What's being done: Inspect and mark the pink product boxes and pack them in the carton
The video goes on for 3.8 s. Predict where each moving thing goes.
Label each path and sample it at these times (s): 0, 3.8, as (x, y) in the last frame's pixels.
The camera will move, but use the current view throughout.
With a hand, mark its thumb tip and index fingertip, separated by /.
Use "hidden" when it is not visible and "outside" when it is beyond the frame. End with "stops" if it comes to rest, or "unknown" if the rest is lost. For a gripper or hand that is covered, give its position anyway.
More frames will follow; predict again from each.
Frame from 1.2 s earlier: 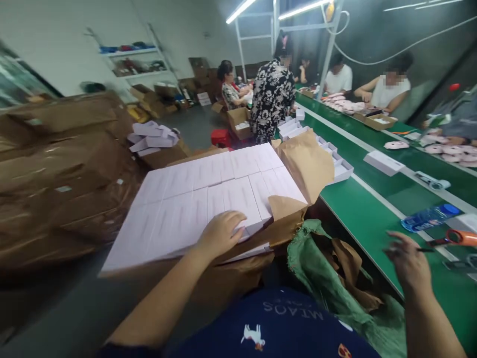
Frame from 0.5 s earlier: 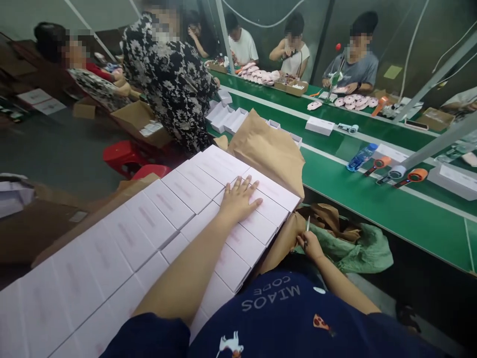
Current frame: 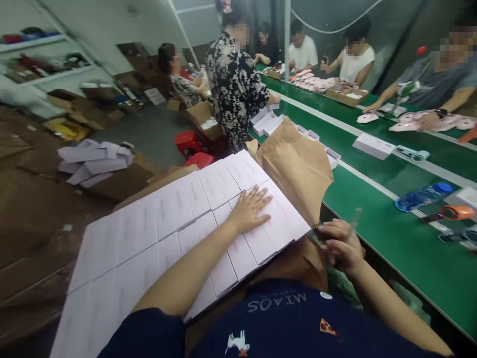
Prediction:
pen with black cap: (350, 227) (194, 240)
pale pink product box: (287, 210) (153, 300)
left hand: (268, 215)/(270, 196) (156, 329)/(167, 265)
right hand: (317, 242)/(322, 242) (180, 283)/(204, 244)

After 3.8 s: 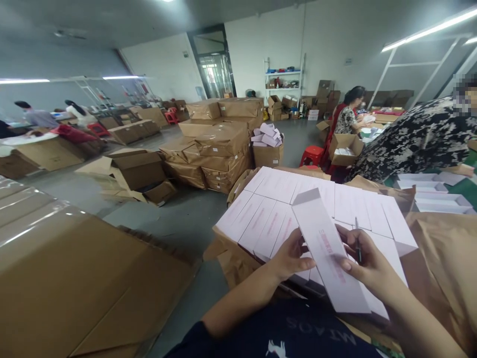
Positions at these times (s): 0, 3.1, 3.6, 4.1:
pen with black cap: (358, 242) (342, 218) (380, 234) (426, 253)
pale pink product box: (328, 251) (304, 239) (349, 234) (327, 215)
right hand: (337, 258)/(350, 248) (297, 259)/(313, 231) (395, 257)/(354, 226) (411, 281)/(414, 237)

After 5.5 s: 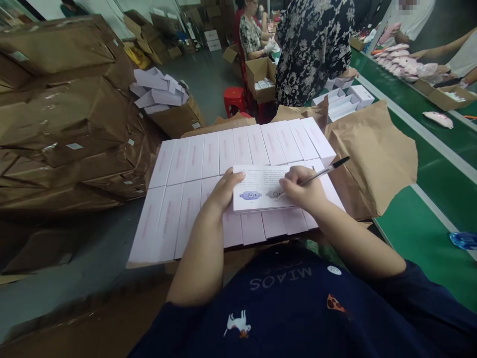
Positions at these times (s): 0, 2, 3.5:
pen with black cap: (320, 173) (314, 228) (351, 257)
pale pink product box: (262, 187) (336, 172) (464, 213)
pale pink product box: (325, 197) hidden (289, 183)
left hand: (244, 172)/(248, 172) (259, 216)/(252, 187) (294, 245)/(302, 206)
right hand: (277, 179)/(295, 187) (325, 210)/(318, 206) (323, 232)/(345, 232)

